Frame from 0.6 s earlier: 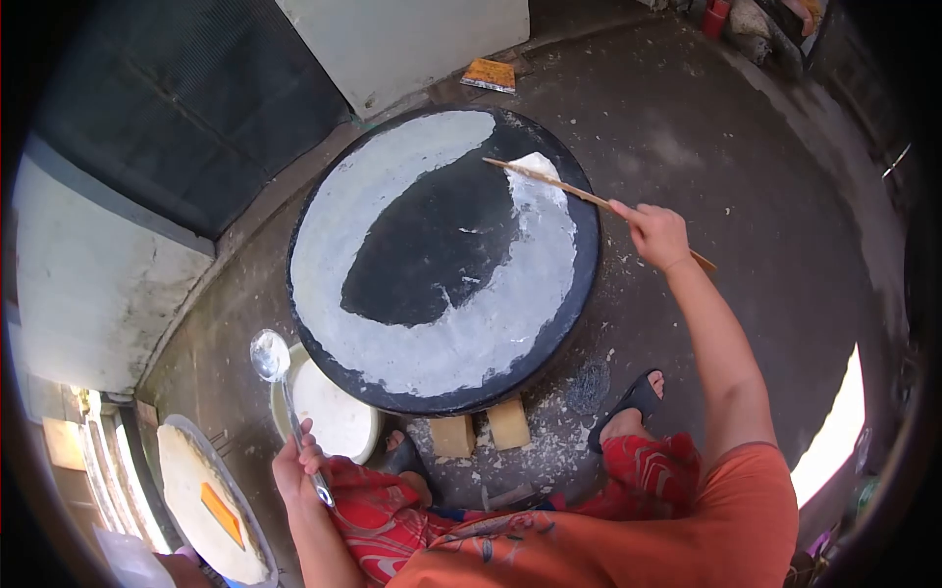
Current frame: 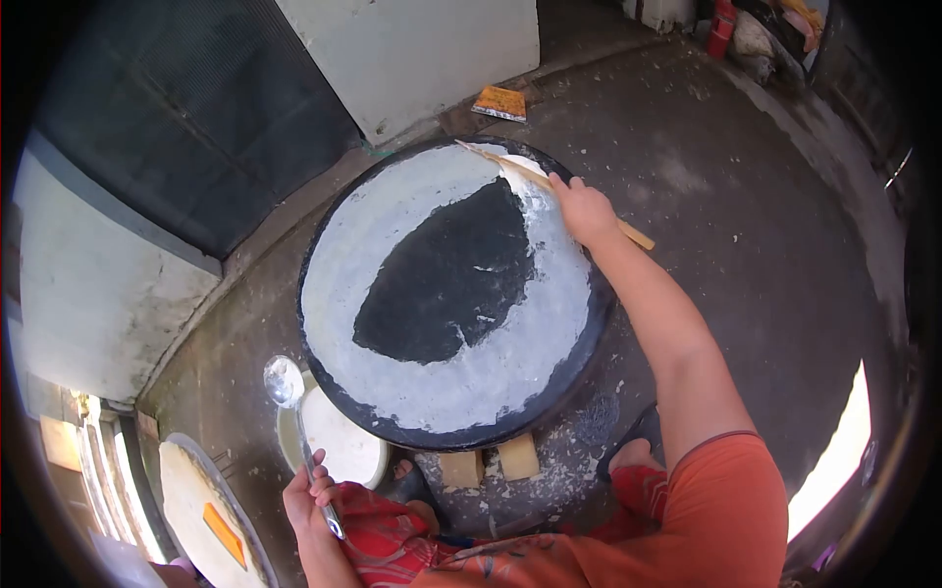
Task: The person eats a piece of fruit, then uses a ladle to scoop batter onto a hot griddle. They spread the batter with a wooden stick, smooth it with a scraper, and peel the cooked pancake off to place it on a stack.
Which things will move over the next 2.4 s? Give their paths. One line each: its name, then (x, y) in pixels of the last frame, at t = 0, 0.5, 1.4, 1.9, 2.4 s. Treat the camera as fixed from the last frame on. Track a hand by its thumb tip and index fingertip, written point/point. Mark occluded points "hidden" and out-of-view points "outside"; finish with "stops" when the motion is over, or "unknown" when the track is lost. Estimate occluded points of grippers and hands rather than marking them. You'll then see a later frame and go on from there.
wooden spreading stick: (552, 185) (558, 244) (504, 254) (464, 296) (466, 306)
metal ladle: (303, 438) (298, 453) (287, 479) stops
left hand: (299, 465)/(316, 453) (296, 479)/(314, 468) (288, 496)/(305, 488) stops
right hand: (570, 197)/(556, 182) (579, 260)/(571, 251) (525, 271)/(521, 258) (490, 315)/(486, 302) (507, 331)/(501, 315)

